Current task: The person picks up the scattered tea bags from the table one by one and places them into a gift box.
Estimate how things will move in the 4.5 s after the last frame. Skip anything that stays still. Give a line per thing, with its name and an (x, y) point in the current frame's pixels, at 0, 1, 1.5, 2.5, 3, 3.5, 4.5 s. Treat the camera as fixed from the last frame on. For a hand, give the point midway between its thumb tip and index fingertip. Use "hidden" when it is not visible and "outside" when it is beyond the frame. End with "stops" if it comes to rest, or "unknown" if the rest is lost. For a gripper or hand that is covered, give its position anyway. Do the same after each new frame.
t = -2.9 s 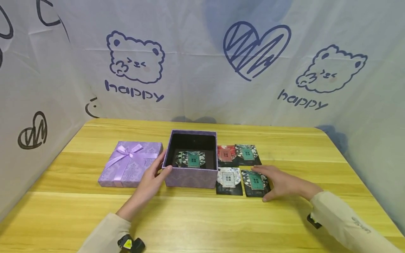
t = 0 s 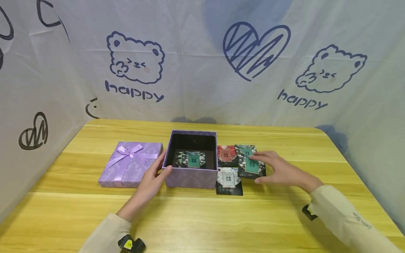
green and black tea bag: (252, 167) (236, 153) (228, 150) (208, 150) (200, 151) (194, 153) (198, 162)
right hand: (248, 166) (233, 153) (226, 151) (206, 150) (199, 151) (193, 151) (198, 143)

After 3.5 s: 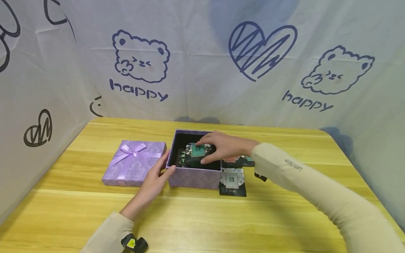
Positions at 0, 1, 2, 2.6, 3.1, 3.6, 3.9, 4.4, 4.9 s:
green and black tea bag: (198, 153) (202, 162) stops
right hand: (197, 151) (202, 143) (240, 145) (246, 153) stops

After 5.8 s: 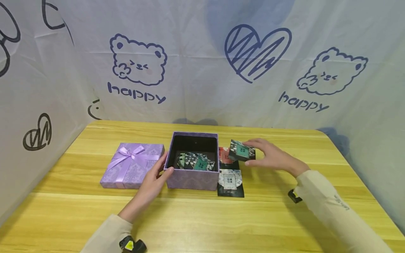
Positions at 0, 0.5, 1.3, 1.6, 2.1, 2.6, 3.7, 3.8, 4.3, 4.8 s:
green and black tea bag: (242, 151) (236, 148) (220, 149) (214, 148) (203, 146) (196, 149) (195, 162) stops
right hand: (241, 151) (235, 148) (218, 149) (213, 148) (202, 145) (195, 150) (193, 147) (194, 143) (213, 137) (227, 155)

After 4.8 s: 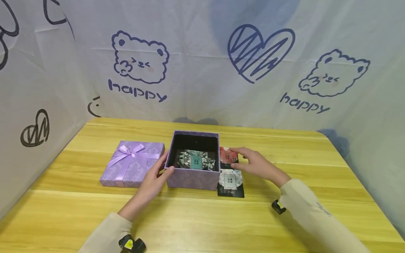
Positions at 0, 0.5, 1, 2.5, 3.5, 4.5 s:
white and black tea bag: (230, 183) (230, 183) (231, 182) (233, 181) (238, 172) (240, 157)
right hand: (228, 155) (231, 176) (232, 181) (233, 180) (240, 172) (242, 158)

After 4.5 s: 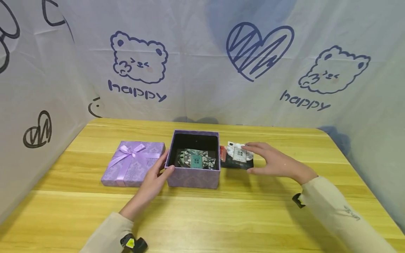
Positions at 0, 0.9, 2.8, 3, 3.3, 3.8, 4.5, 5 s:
white and black tea bag: (239, 155) (227, 152) (197, 154) (197, 154) (196, 155) (201, 162) stops
right hand: (241, 156) (229, 150) (201, 151) (200, 152) (199, 152) (202, 150) (222, 144) (227, 154)

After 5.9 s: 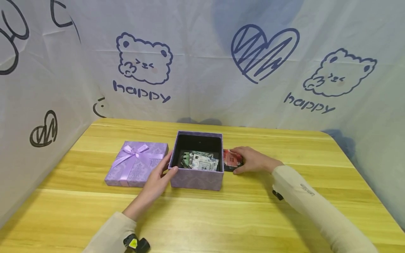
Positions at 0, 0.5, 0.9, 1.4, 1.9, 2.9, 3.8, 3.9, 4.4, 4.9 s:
red and black tea bag: (233, 160) (235, 159) (237, 159) (240, 160) (241, 163) (227, 156) (207, 158) (205, 159) (199, 157) hidden
right hand: (229, 158) (232, 157) (234, 158) (237, 158) (238, 161) (225, 153) (206, 156) (204, 156) (199, 154) unknown

